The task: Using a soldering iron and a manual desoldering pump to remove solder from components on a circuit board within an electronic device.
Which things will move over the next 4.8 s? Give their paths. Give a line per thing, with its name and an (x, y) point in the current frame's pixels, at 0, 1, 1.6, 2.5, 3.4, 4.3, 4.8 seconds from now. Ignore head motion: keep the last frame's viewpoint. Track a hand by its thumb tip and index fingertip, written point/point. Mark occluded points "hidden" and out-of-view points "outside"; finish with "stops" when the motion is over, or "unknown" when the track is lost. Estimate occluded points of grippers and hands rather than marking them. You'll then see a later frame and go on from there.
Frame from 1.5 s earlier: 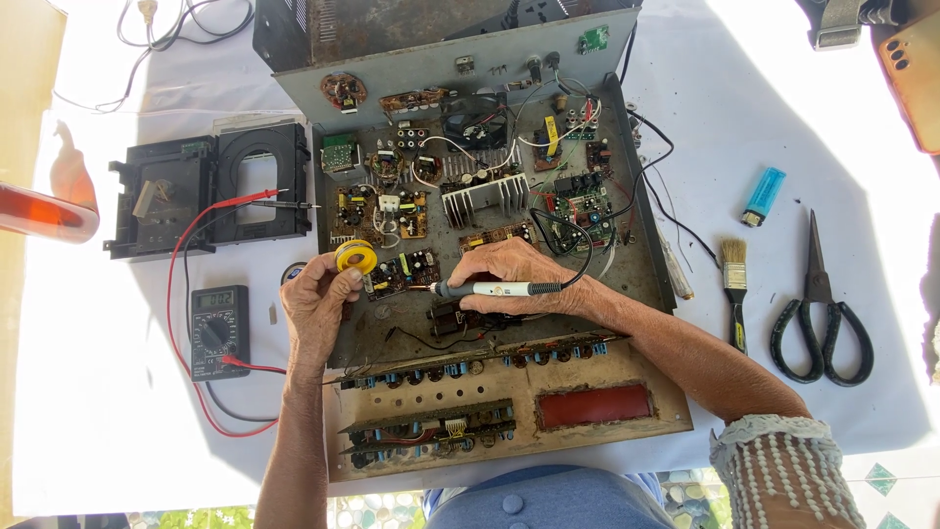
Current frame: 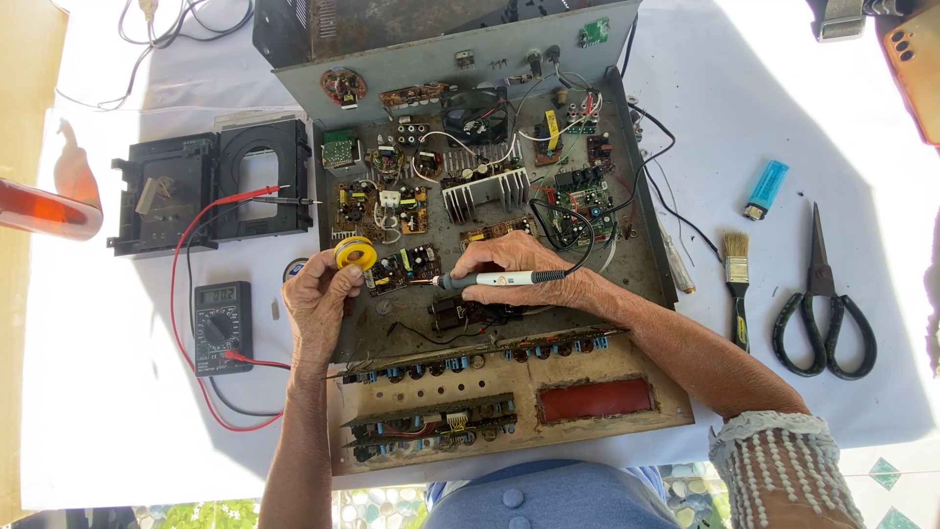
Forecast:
yellow solder wire spool: (355, 254) (357, 256) (356, 256) (359, 256) (392, 237) (390, 239) (384, 245)
white and grey soldering iron: (491, 279) (492, 279) (492, 278) (492, 272) (521, 255) (508, 262) (511, 259)
left hand: (359, 265)/(354, 260) (360, 266)/(355, 259) (359, 266)/(355, 261) (361, 266)/(357, 260) (393, 248)/(385, 238) (391, 249)/(385, 240) (380, 252)/(381, 250)
right hand: (462, 292)/(454, 273) (463, 289)/(455, 271) (462, 289)/(453, 270) (463, 286)/(455, 266) (485, 267)/(478, 248) stops

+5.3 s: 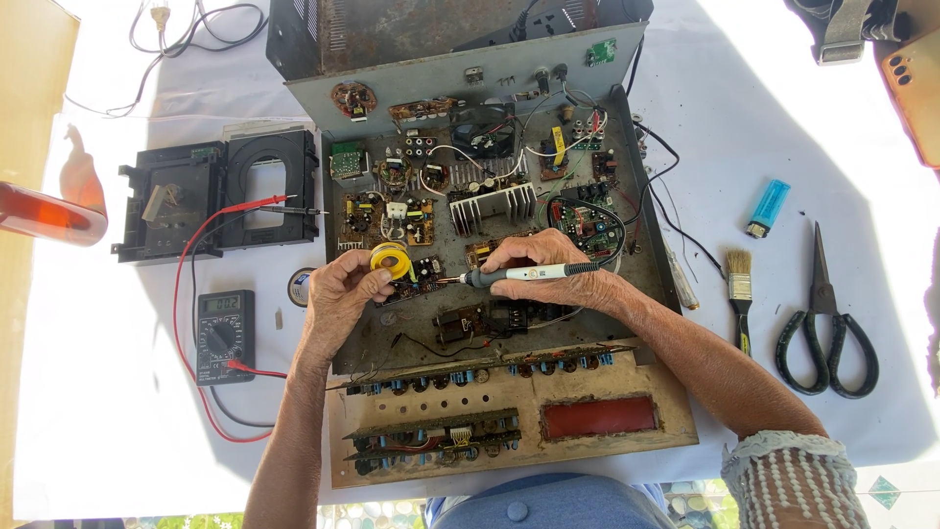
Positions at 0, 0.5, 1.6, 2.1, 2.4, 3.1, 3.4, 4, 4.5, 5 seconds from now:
yellow solder wire spool: (391, 262) (397, 265) (383, 265) (383, 276) (390, 278) (397, 276) (403, 284) (401, 280) stops
left hand: (389, 267)/(389, 261) (397, 271)/(402, 267) (381, 271)/(385, 262) (385, 283)/(382, 276) (382, 282)/(378, 282) (394, 281)/(390, 250) (398, 287)/(397, 264) (398, 292)/(393, 265) (397, 289)/(394, 275) (395, 293)/(390, 286)

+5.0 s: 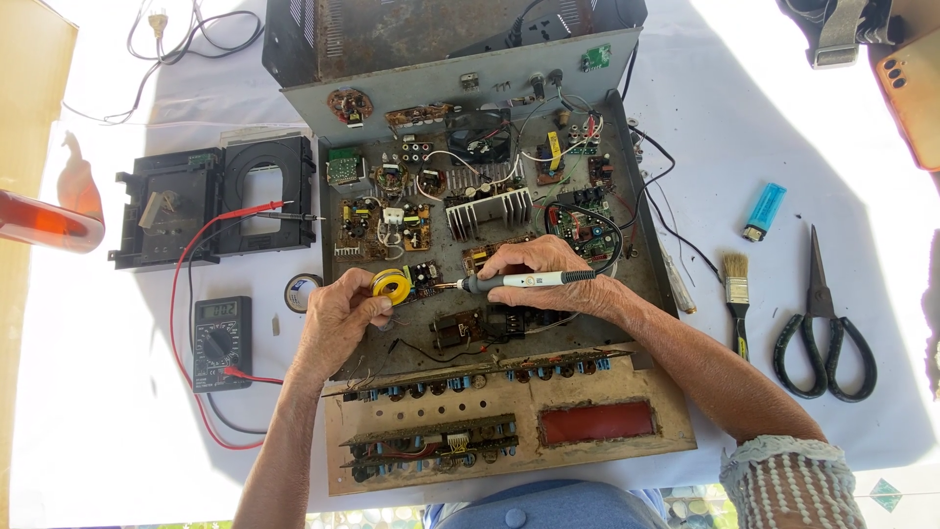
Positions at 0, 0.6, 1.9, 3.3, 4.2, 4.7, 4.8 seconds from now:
yellow solder wire spool: (391, 287) (396, 288) (401, 289) (389, 278) (403, 263) stops
left hand: (391, 298)/(386, 291) (397, 298)/(392, 291) (403, 302)/(398, 296) (393, 292)/(386, 282) (403, 278)/(394, 267) stops
right hand: (485, 289)/(480, 271) (484, 289)/(479, 271) (465, 291)/(478, 273) (481, 299)/(472, 280) (473, 287)/(463, 266) stops

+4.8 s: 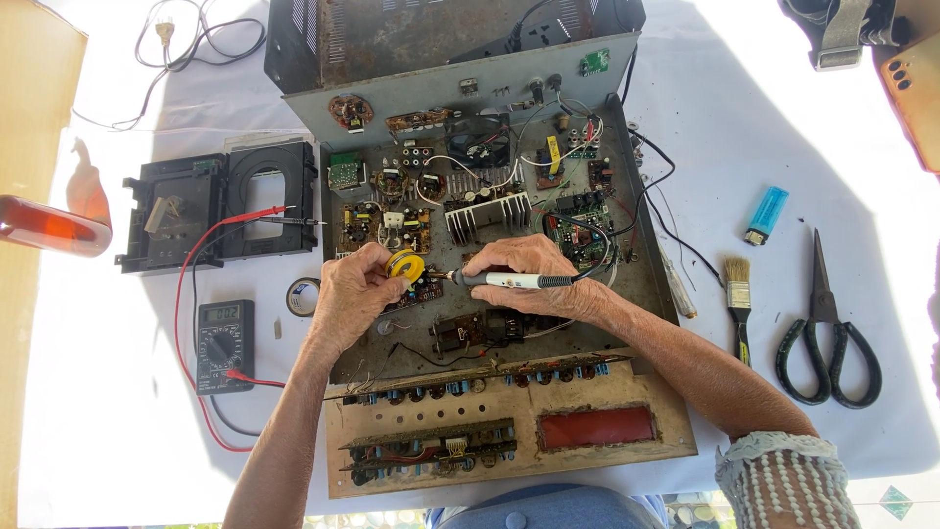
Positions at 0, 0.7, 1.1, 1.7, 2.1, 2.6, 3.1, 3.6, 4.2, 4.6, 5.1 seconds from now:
yellow solder wire spool: (405, 266) (408, 268) (407, 268) (384, 265) (363, 228) (386, 216) (375, 216) (343, 204) (320, 216) stops
white and grey soldering iron: (501, 279) (496, 275) (494, 272) (522, 254) (513, 205) (449, 201) (447, 192) (396, 164) (372, 162) (364, 171) (357, 170)
left hand: (404, 285)/(396, 272) (407, 284)/(398, 274) (407, 284)/(400, 272) (391, 281)/(381, 267) (368, 241)/(360, 230) (386, 227)/(379, 216) (370, 229)/(369, 213) (337, 212)/(334, 194) (316, 223)/(313, 204) stops
right hand: (470, 291)/(462, 271) (465, 283)/(457, 264) (466, 278)/(458, 262) (483, 265)/(483, 248) (469, 220)/(472, 204) (418, 221)/(436, 211) (410, 213)/(444, 213) (373, 182)/(370, 179) (355, 177)/(353, 177) (349, 187)/(346, 186) (341, 188)/(343, 183)

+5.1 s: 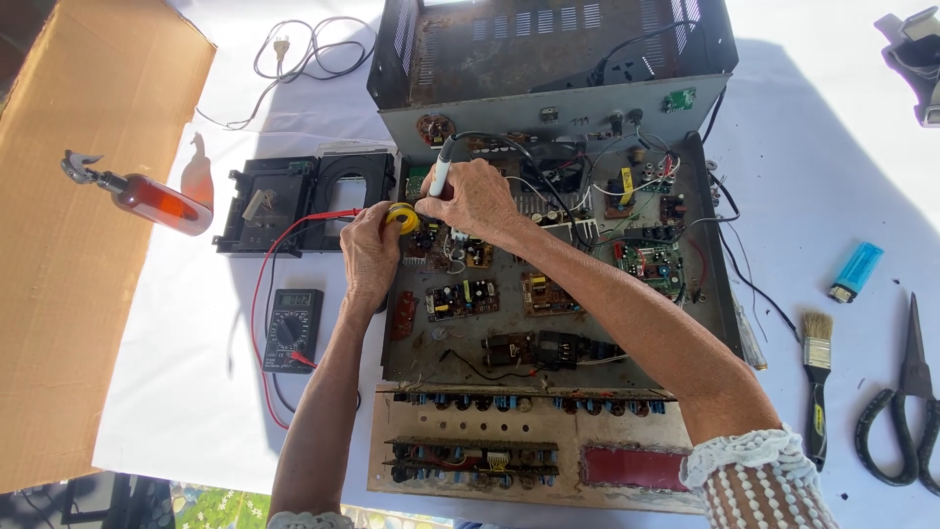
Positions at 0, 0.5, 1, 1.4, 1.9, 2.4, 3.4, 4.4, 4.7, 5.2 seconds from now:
yellow solder wire spool: (402, 219) (400, 220) (401, 218) (401, 219) (404, 220) (405, 219) (405, 220) (405, 200) (411, 198) (394, 185)
white and grey soldering iron: (438, 181) (453, 181) (454, 182) (462, 176) (462, 175) (461, 177) (467, 172) (462, 183) stops
left hand: (397, 221)/(393, 201) (394, 222)/(389, 200) (395, 222)/(389, 200) (393, 223)/(388, 200) (397, 223)/(393, 199) (399, 223)/(395, 200) (396, 224)/(394, 200) (398, 203)/(390, 181) (409, 201)/(403, 178) (395, 195)/(389, 182)
right hand: (421, 196)/(423, 191) (428, 192)/(431, 191) (431, 195)/(433, 193) (438, 189)/(438, 189) (436, 188)/(437, 186) (433, 189)/(436, 188) (438, 180)/(441, 182) (437, 196)/(431, 191) (442, 197)/(434, 196) (441, 201)/(437, 206)

